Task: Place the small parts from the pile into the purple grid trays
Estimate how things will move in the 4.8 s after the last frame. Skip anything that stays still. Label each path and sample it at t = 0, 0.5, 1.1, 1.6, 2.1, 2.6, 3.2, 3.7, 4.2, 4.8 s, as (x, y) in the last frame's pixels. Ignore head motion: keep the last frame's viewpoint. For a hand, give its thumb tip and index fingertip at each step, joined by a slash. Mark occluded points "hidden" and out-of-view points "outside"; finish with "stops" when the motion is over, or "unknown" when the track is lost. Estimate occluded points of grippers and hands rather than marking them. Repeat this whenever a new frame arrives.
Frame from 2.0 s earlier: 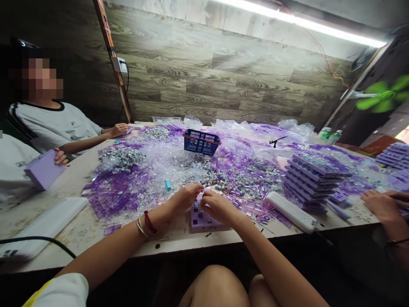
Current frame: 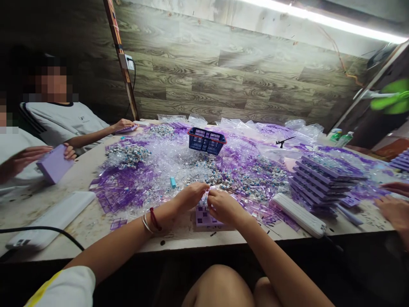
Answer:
left hand: (204, 191)/(209, 192) (205, 192)/(209, 193) (205, 192)/(209, 193) (206, 193)/(210, 194) (209, 192)/(210, 190) (212, 199)/(212, 197) (208, 192)/(211, 190) (205, 194)/(210, 196) (209, 202)/(212, 197) (207, 208)/(210, 199)
right hand: (210, 206)/(208, 207) (209, 206)/(207, 208) (209, 205)/(207, 208) (211, 206)/(208, 210) (213, 198)/(210, 193) (213, 206)/(211, 202) (212, 207)/(210, 204) (211, 208)/(209, 205) (211, 209)/(207, 206) (209, 209)/(206, 209)

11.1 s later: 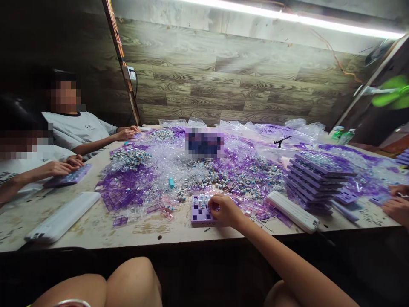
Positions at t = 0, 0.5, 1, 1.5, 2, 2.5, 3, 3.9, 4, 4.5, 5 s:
right hand: (216, 209)/(211, 210) (216, 208)/(211, 206) (214, 205)/(211, 203) (214, 205)/(211, 203) (214, 205)/(211, 204) (214, 206)/(211, 205) (214, 205)/(211, 204) (208, 206)/(204, 205) (207, 206)/(203, 204) (205, 206)/(202, 207) (206, 206)/(203, 208)

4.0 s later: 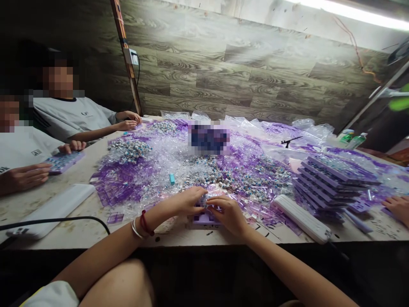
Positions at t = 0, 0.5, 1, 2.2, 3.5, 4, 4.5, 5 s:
purple grid tray: (207, 213) (207, 213) (207, 213) (218, 213) (217, 215) (210, 216) (214, 219) (215, 220)
left hand: (205, 210)/(209, 199) (204, 210)/(209, 201) (204, 210)/(207, 201) (208, 211)/(220, 190) (210, 215)/(216, 192) (205, 215)/(212, 191) (207, 213)/(210, 197) (207, 214)/(208, 201)
right hand: (210, 207)/(205, 205) (208, 206)/(204, 208) (209, 207)/(206, 209) (212, 207)/(216, 195) (210, 209)/(216, 198) (204, 209)/(211, 197) (206, 213)/(210, 199) (206, 215)/(211, 202)

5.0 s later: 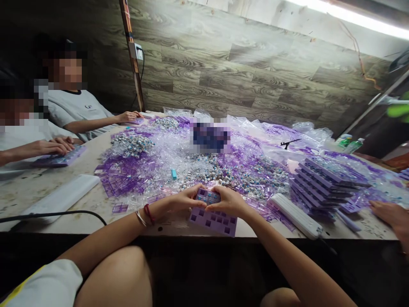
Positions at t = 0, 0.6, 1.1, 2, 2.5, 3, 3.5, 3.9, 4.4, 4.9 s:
small clear part: hidden (225, 182) (222, 180) (219, 199) (212, 201) (209, 202) (205, 198) (203, 199) (205, 202) (205, 202)
left hand: (207, 206)/(208, 195) (207, 201)/(205, 193) (202, 210)/(207, 203) (196, 186)/(201, 185) (185, 182)/(192, 183) (193, 180)/(197, 179) (195, 183)/(201, 180) stops
right hand: (205, 208)/(210, 197) (226, 182)/(225, 183) (226, 183)/(221, 181) (221, 203)/(217, 201) (215, 205)/(208, 205) (214, 204)/(207, 206) (212, 205)/(205, 202) (211, 202)/(203, 202) stops

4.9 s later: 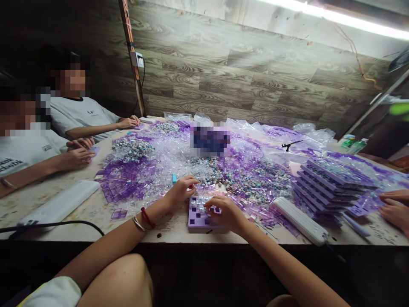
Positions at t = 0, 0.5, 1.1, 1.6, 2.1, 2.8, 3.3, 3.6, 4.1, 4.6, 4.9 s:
left hand: (195, 188)/(201, 185) (195, 188)/(202, 185) (196, 189)/(202, 184) (196, 190)/(202, 186) (196, 190)/(202, 186) (196, 190)/(201, 187) (196, 190)/(201, 187) (196, 190)/(201, 187) (196, 190)/(202, 187) (197, 191)/(203, 187) (206, 196)/(208, 189)
right hand: (210, 210)/(205, 210) (209, 212)/(202, 209) (201, 219)/(195, 217) (207, 218)/(202, 217) (211, 209)/(209, 210) (208, 207)/(208, 209) (209, 207)/(207, 210) (209, 206)/(207, 209) (210, 206)/(208, 210) (211, 202)/(208, 204) (211, 201)/(207, 195)

